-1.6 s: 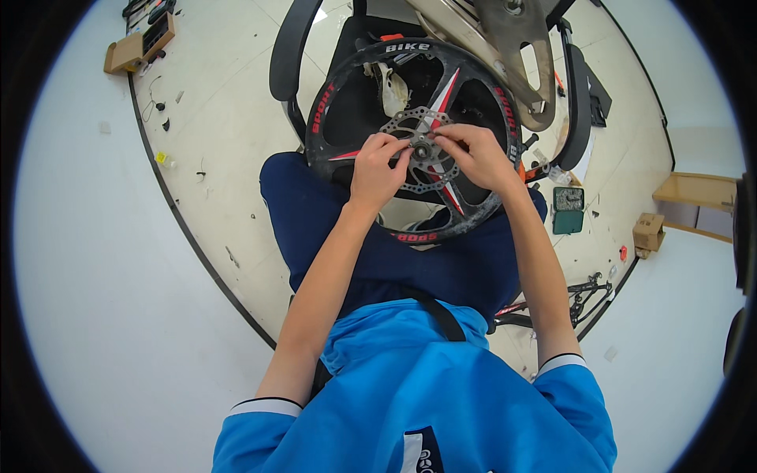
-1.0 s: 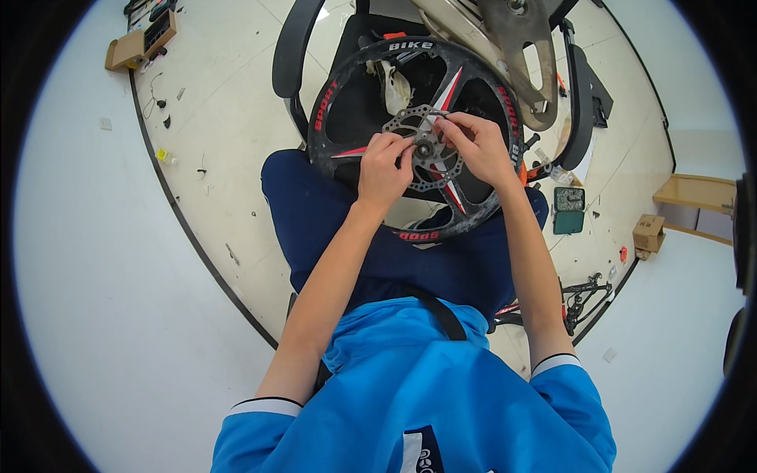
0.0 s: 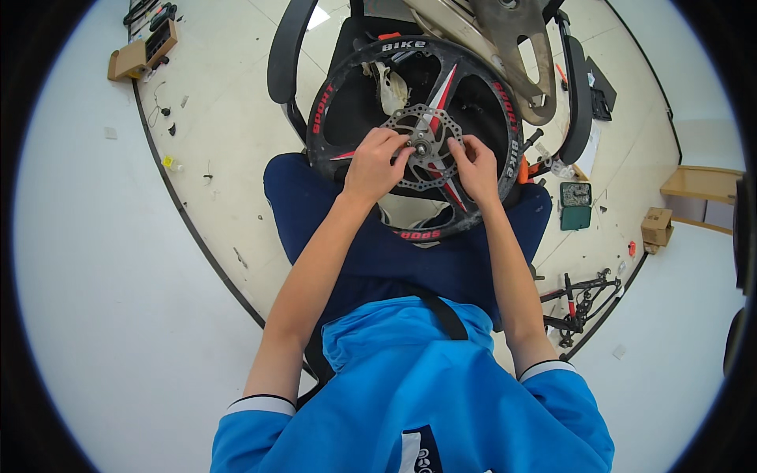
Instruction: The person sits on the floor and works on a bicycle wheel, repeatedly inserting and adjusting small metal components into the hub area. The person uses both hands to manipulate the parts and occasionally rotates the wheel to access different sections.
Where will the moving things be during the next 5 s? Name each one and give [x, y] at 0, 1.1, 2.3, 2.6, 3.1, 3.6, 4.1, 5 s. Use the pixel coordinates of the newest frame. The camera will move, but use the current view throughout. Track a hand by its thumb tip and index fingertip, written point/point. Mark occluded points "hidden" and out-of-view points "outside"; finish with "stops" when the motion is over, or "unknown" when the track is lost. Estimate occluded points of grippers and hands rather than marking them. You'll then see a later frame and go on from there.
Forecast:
black L-shaped hex key: [431, 138] hidden [412, 140] [410, 144] [410, 144] [430, 146] [421, 129] [426, 143]
left hand: [409, 148]/[406, 141] [390, 140]/[379, 129] [407, 150]/[406, 143] [408, 150]/[407, 142] [408, 150]/[408, 142] [408, 150]/[409, 140] [403, 131]/[404, 121] [423, 151]/[424, 144]
right hand: [450, 141]/[453, 147] [454, 145]/[451, 158] [423, 147]/[422, 141] [424, 146]/[421, 142] [423, 146]/[424, 144] [449, 152]/[447, 145] [439, 141]/[437, 131] [420, 153]/[419, 140]

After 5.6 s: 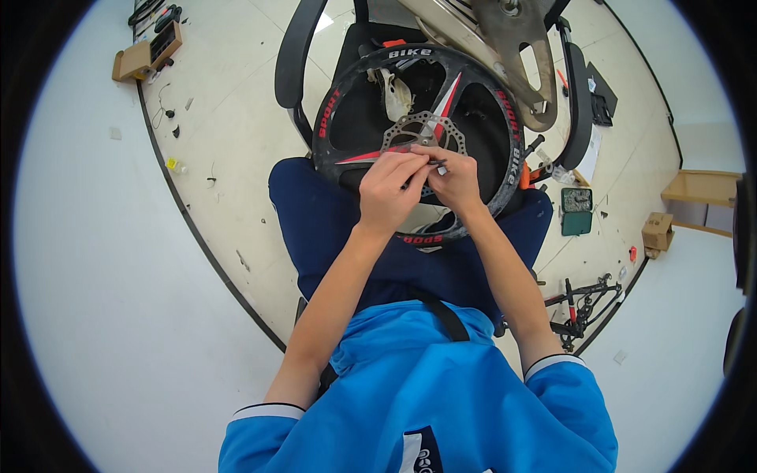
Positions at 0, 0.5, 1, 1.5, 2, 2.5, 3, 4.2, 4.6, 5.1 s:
black L-shaped hex key: [433, 163] [444, 166] [440, 166] [431, 167] [431, 158] [434, 159] [432, 162] [399, 145] [414, 158] [421, 153]
left hand: [424, 166]/[426, 159] [426, 167]/[431, 158] [427, 169]/[434, 159] [421, 166]/[426, 156] [424, 164]/[430, 154] [423, 165]/[433, 153] [422, 171]/[422, 158] [402, 149]/[405, 145] [412, 160]/[416, 151] [409, 167]/[422, 155]
right hand: [423, 163]/[416, 145] [455, 176]/[457, 162] [438, 172]/[453, 179] [431, 177]/[432, 174] [435, 151]/[439, 154] [439, 170]/[442, 159] [447, 170]/[436, 161] [441, 197]/[433, 190] [425, 172]/[422, 153] [426, 153]/[420, 140]

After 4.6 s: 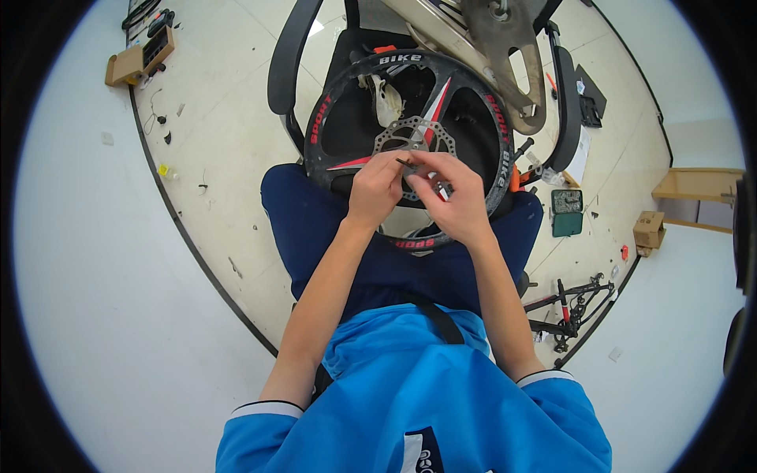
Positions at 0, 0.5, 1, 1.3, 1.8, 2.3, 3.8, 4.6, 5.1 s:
right hand: [417, 177]/[414, 158] [417, 158]/[412, 145] [423, 166]/[423, 153] [414, 179]/[412, 160] [416, 166]/[407, 158] [409, 165]/[415, 164] [413, 166]/[424, 151] [408, 182]/[411, 161] [394, 172]/[405, 162]

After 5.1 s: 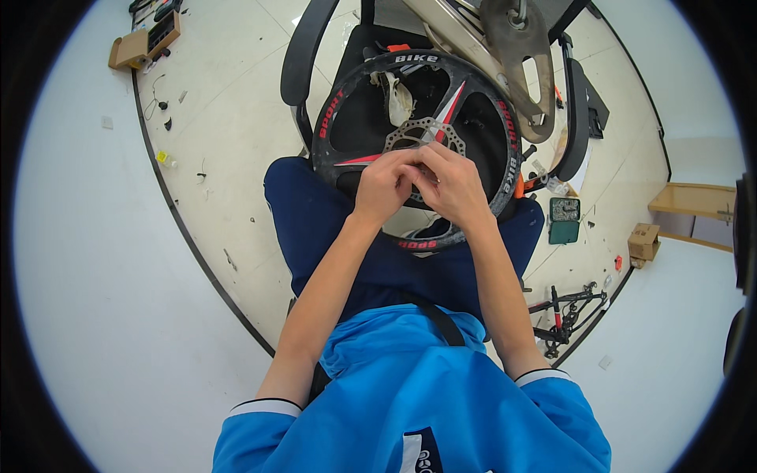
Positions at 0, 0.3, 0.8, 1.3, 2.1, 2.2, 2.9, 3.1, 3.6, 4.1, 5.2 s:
black L-shaped hex key: [411, 168] [407, 167] [402, 165] [409, 150] [417, 154] [417, 153] [438, 152] [436, 155] [432, 156] [438, 157] [428, 141]
left hand: [413, 169]/[419, 155] [413, 170]/[422, 158] [409, 166]/[415, 155] [404, 156]/[404, 146] [416, 159]/[414, 153] [416, 159]/[413, 154] [413, 162]/[412, 157] [413, 162]/[411, 157] [410, 158]/[411, 152] [414, 162]/[415, 155] [413, 157]/[409, 156]
right hand: [404, 172]/[415, 163] [409, 157]/[424, 167] [409, 166]/[413, 159] [427, 154]/[427, 146] [428, 156]/[427, 149] [428, 156]/[427, 148] [455, 153]/[464, 148] [456, 158]/[466, 154] [455, 160]/[466, 158] [456, 162]/[460, 156] [447, 135]/[449, 123]

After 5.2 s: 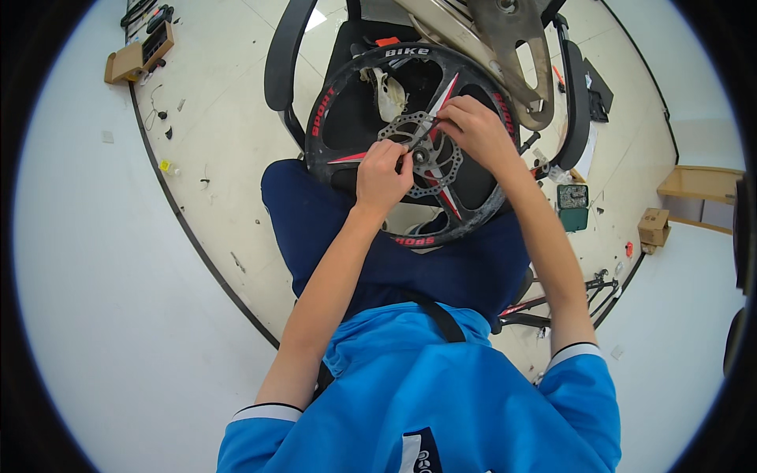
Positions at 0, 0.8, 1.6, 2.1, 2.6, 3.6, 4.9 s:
black L-shaped hex key: [422, 135] [430, 141] [431, 140] [439, 161] [431, 165] stops
left hand: [408, 152]/[403, 151] [411, 150]/[410, 145] [419, 142]/[420, 133] [423, 148]/[425, 141] [418, 152]/[422, 145] [418, 154]/[427, 146] [417, 146]/[419, 146]
right hand: [441, 128]/[442, 115] [448, 141]/[458, 133] [441, 152]/[441, 141] [448, 182]/[453, 177] [438, 188]/[444, 188] [426, 185]/[431, 190] [418, 185]/[418, 193]

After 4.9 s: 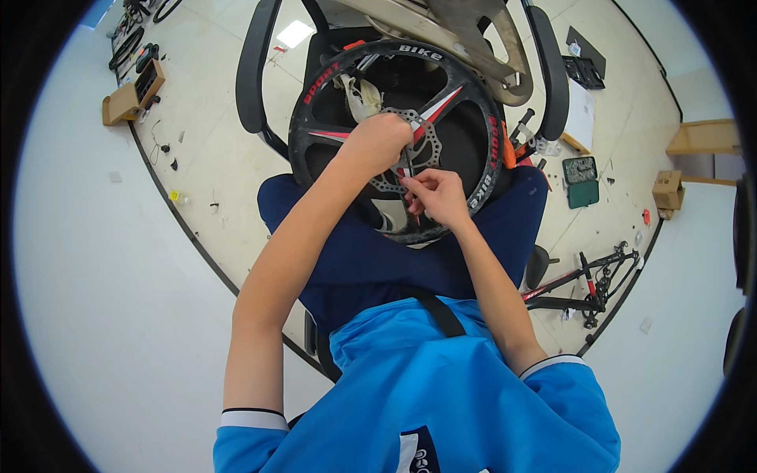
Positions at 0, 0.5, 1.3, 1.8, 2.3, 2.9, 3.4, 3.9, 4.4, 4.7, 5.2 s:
black L-shaped hex key: [409, 162] [410, 161] [412, 165] [421, 143] [383, 116] [409, 155] [408, 163] [413, 150] stops
right hand: [404, 181]/[406, 189] [405, 180]/[409, 191] [430, 169]/[444, 174] [441, 143]/[454, 142] [363, 98]/[367, 93] [430, 169]/[436, 172] [424, 184]/[428, 186] [438, 160]/[444, 161] [437, 155]/[442, 155] [438, 146]/[441, 143] [440, 144]/[428, 143]

